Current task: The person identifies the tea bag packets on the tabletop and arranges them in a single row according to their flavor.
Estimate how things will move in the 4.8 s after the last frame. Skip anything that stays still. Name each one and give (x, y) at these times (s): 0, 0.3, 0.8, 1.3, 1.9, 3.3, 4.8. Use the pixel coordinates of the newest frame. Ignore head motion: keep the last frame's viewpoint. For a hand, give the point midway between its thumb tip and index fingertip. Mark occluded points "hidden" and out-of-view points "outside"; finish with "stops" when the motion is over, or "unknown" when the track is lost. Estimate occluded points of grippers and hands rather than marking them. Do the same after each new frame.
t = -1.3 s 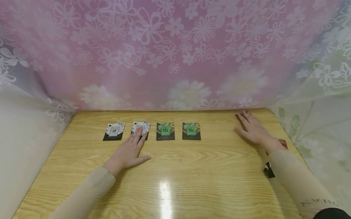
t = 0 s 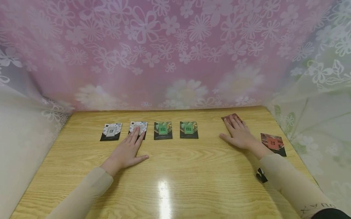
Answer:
red and black tea bag packet: (233, 122) (228, 124) (219, 129) (214, 130) stops
right hand: (226, 126) (221, 130) (210, 133) (206, 132) (211, 136) (209, 135) (266, 145)

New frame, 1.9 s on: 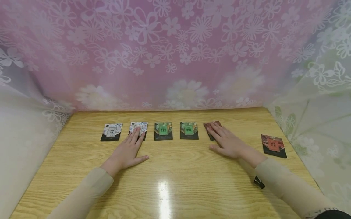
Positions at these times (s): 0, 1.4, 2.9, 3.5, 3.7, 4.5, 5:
red and black tea bag packet: (274, 146) (274, 146) (274, 146) (273, 145) (269, 142) (248, 133) (241, 132)
right hand: (211, 136) (209, 135) (266, 146) (264, 147) (261, 145) (241, 137) (234, 137)

